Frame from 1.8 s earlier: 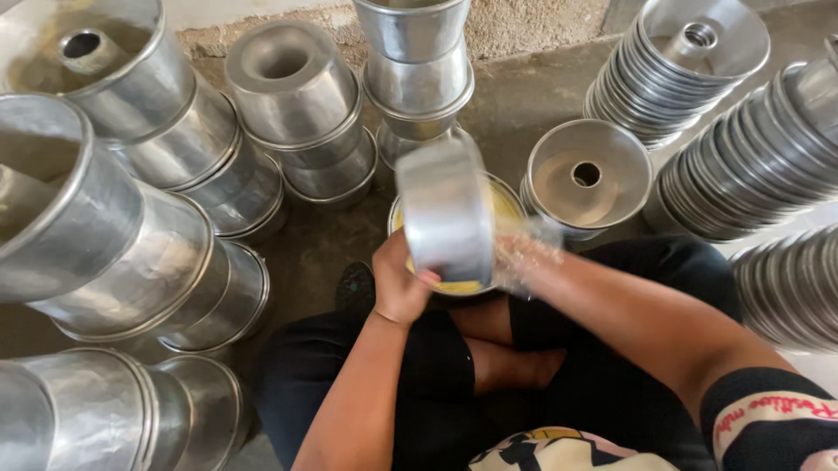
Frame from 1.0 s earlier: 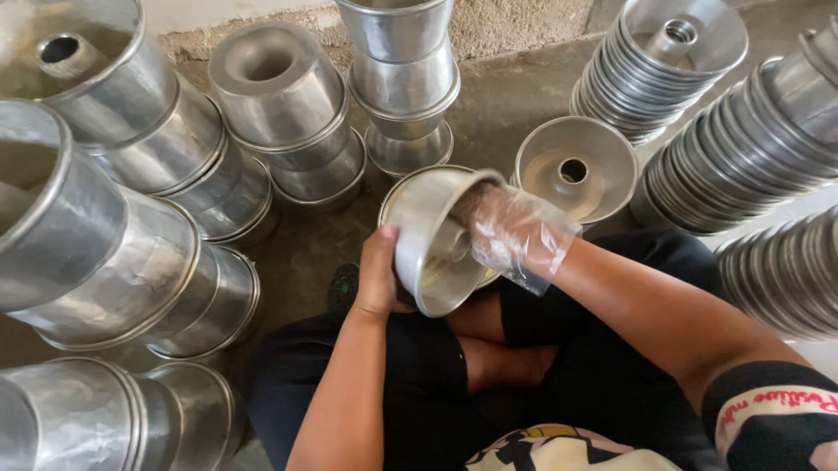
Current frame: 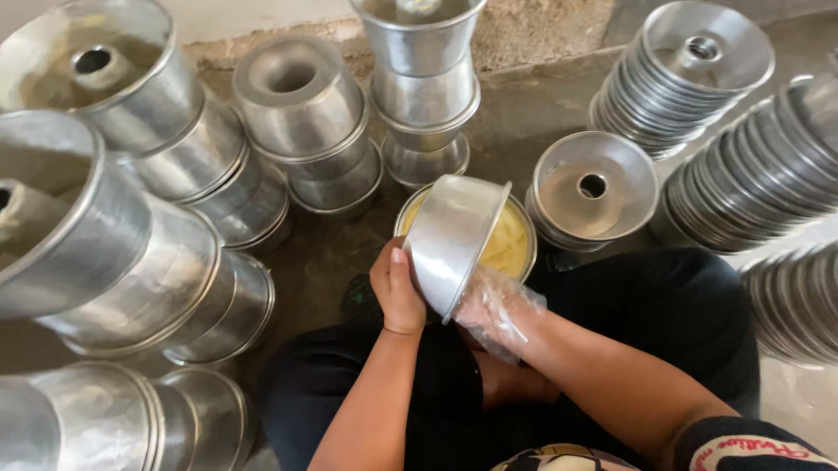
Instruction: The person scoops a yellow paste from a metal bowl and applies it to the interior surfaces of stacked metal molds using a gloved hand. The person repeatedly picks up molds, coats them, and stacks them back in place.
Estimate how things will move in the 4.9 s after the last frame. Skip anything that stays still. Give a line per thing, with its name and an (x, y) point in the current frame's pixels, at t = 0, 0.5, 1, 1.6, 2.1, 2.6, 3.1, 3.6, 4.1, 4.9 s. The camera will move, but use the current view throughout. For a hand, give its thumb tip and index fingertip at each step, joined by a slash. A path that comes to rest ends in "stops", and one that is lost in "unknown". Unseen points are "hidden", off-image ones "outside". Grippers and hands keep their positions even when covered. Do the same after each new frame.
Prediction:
aluminum tube cake mold: (456, 245) (456, 250) (420, 230) (468, 231) (470, 224) (454, 231) (421, 235) (436, 256) (396, 236) (337, 119)
left hand: (396, 249)/(421, 239) (394, 243)/(412, 253) (355, 235)/(385, 223) (432, 260)/(429, 234) (460, 281)/(445, 244) (428, 249)/(430, 230) (345, 235)/(383, 227) (359, 233)/(402, 225) (371, 247)/(378, 239) (273, 187)/(284, 153)

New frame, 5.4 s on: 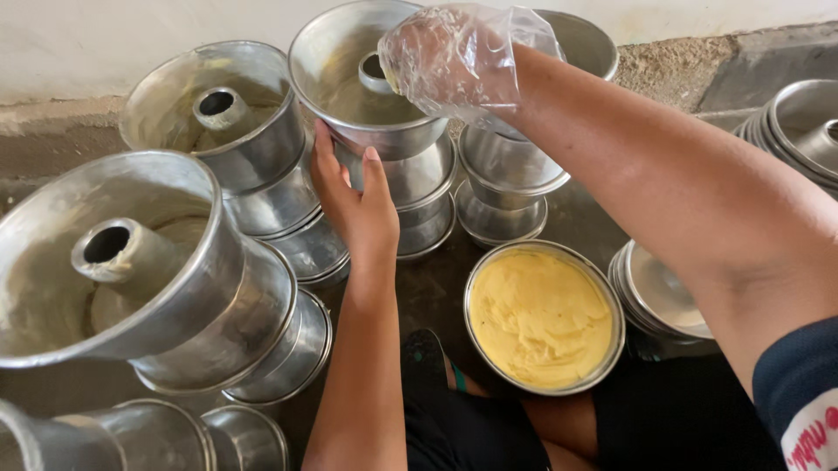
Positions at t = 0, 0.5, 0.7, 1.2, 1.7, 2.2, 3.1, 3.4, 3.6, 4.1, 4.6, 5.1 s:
aluminum tube cake mold: (369, 81) (363, 85) (360, 85) (363, 86) (390, 101) stops
aluminum tube cake mold: (674, 288) (674, 288) (674, 288) (674, 288) (674, 288) (697, 268) (610, 265) (549, 279) (554, 284) (704, 260) (695, 264) (693, 265)
yellow greasing sponge: hidden hidden hidden hidden (584, 153) (700, 271) (629, 271) (584, 291) (584, 296) (694, 262) (578, 275) (449, 289)
left hand: (371, 153)/(318, 123) (366, 155)/(318, 128) (364, 156)/(315, 128) (364, 162)/(322, 134) (441, 211)/(428, 184) (652, 287)/(633, 265) (553, 265)/(570, 260) (502, 292)/(506, 277) (504, 304)/(513, 288) (660, 289)/(637, 258) (631, 318)/(603, 283) outside
right hand: (377, 71)/(368, 49) (375, 74)/(372, 50) (379, 76)/(377, 51) (389, 79)/(390, 50) (644, 143)/(607, 116) (703, 284)/(698, 271) (650, 295)/(635, 281) (595, 321)/(577, 299) (592, 311)/(581, 302) (701, 274)/(696, 272) (700, 267)/(693, 260) (464, 310)/(451, 303)

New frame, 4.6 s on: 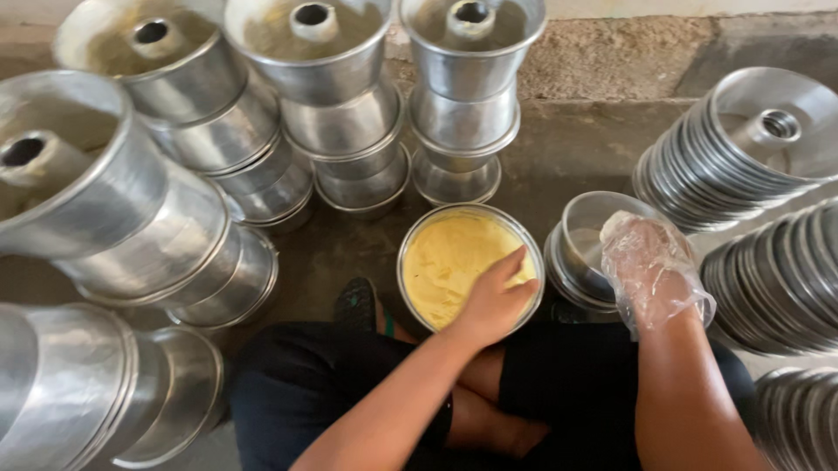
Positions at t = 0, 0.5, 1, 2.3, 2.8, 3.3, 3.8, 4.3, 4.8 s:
stack of greased metal molds: (92, 390) (92, 390) (92, 390) outside outside outside outside outside outside
stack of greased metal molds: (131, 216) (131, 216) (131, 216) (131, 216) (131, 216) (131, 216) (131, 216) (131, 216) (152, 235)
yellow greasing sponge: (491, 237) (362, 235) (194, 301) (96, 416) outside outside outside (98, 397) (292, 260)
left hand: (532, 283)/(519, 249) (156, 455)/(167, 431) (186, 465)/(198, 453) outside outside outside outside outside (200, 342)/(200, 336)
right hand: (612, 243)/(609, 237) (372, 255)/(364, 248) (219, 278)/(205, 284) (119, 432)/(124, 431) outside outside outside (118, 416)/(123, 401) (278, 248)/(280, 251)

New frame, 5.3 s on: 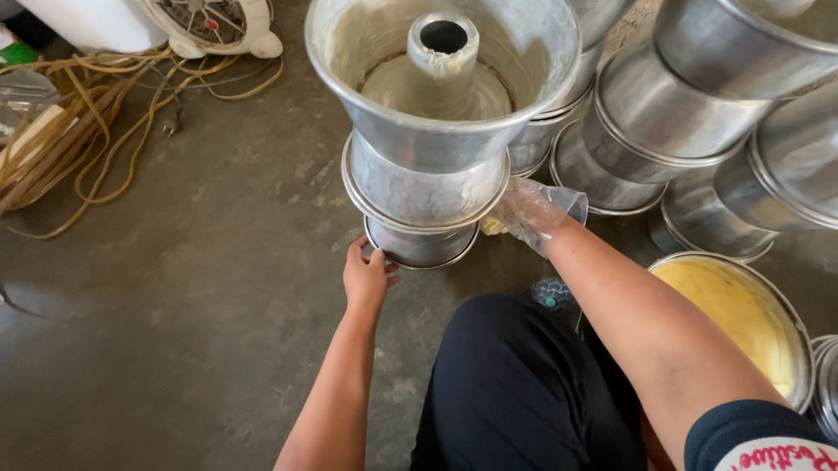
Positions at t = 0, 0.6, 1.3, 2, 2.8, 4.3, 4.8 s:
stack of greased metal molds: (429, 137) (275, 200) (166, 301) (122, 343) (237, 308) stops
stack of greased metal molds: (576, 85) (576, 85) (576, 85) (576, 85) (576, 85) (522, 87) (479, 111)
yellow greasing sponge: (492, 224) (408, 240) hidden hidden (507, 205) (528, 211) hidden
left hand: (378, 253)/(370, 239) (306, 322)/(290, 312) (275, 386)/(271, 380) (292, 428)/(287, 421) (459, 199)/(458, 198) (466, 176)/(441, 153) (435, 218)/(406, 197)
right hand: (490, 182)/(471, 177) (382, 220)/(375, 219) (336, 271)/(331, 270) (297, 294)/(293, 292) (501, 191)/(495, 191) (538, 210)/(538, 211) (525, 208)/(527, 191)

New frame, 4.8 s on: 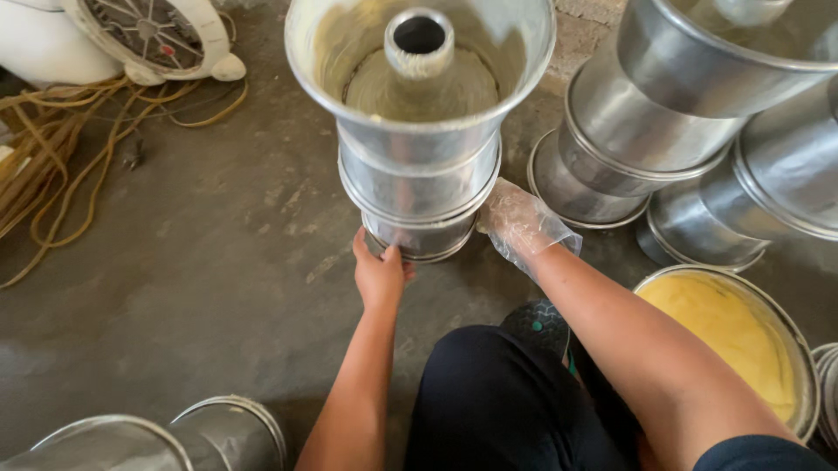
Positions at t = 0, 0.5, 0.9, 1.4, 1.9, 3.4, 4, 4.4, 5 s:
aluminum tube cake mold: (733, 42) (733, 42) (733, 42) (733, 42) (733, 42) (657, 54) (540, 76) (467, 69) (387, 69)
stack of greased metal molds: (419, 131) (350, 167) (312, 207) (253, 238) (214, 279) stops
stack of greased metal molds: (648, 118) (648, 118) (648, 118) (648, 118) (648, 118) (574, 141) (490, 165) (436, 168) (378, 172)
left hand: (395, 247)/(362, 229) (361, 301)/(325, 291) (352, 347)/(314, 345) (350, 379)/(328, 373) (396, 369)/(399, 360) (490, 187)/(481, 168) (433, 235)/(416, 216) (414, 254)/(387, 244) (394, 261)/(388, 261)
right hand: (486, 219)/(485, 201) (437, 223)/(431, 217) (405, 233)/(399, 232) (380, 251)/(376, 251) (384, 251)/(381, 252) (599, 231)/(599, 232) (538, 206)/(520, 202) (505, 177)/(485, 170) (441, 169)/(433, 169)

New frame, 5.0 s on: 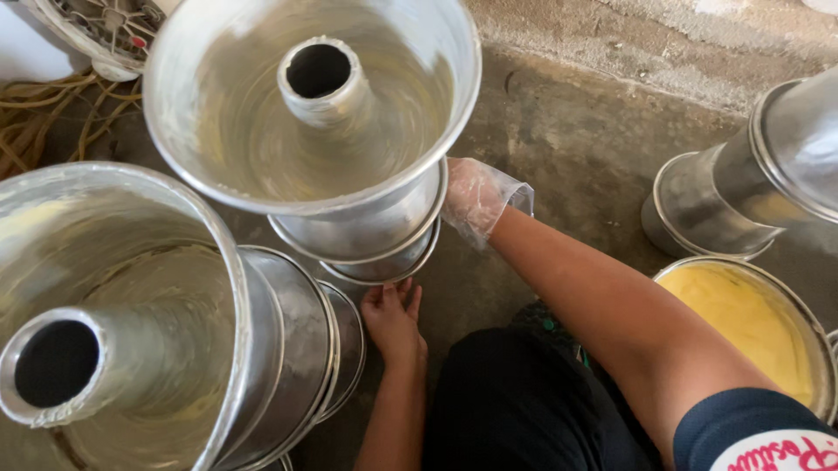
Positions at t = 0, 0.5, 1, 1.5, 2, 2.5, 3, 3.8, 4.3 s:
aluminum tube cake mold: (314, 98) (283, 108) (293, 149) stops
stack of greased metal molds: (351, 196) (340, 207) (322, 207) stops
stack of greased metal molds: (773, 164) (773, 164) (773, 164) (773, 164) (807, 137) (710, 115) (577, 91) (446, 65) (420, 59)
yellow greasing sponge: hidden (441, 177) (650, 241) (791, 253) (771, 250) (707, 227) (603, 201) (502, 183) (482, 176)
left hand: (388, 283)/(383, 282) (379, 292)/(383, 285) (468, 252)/(475, 254) (619, 200)/(603, 187) (626, 202)/(626, 198) (574, 199)/(569, 187) (508, 197)/(487, 181) (453, 184)/(421, 153) (441, 193)/(404, 157)
right hand: (424, 179)/(416, 178) (433, 193)/(431, 184) (655, 270)/(645, 255) (783, 212)/(772, 204) (752, 199)/(738, 191) (690, 172)/(671, 166) (600, 168)/(594, 162) (501, 157)/(499, 150) (482, 154)/(479, 146)

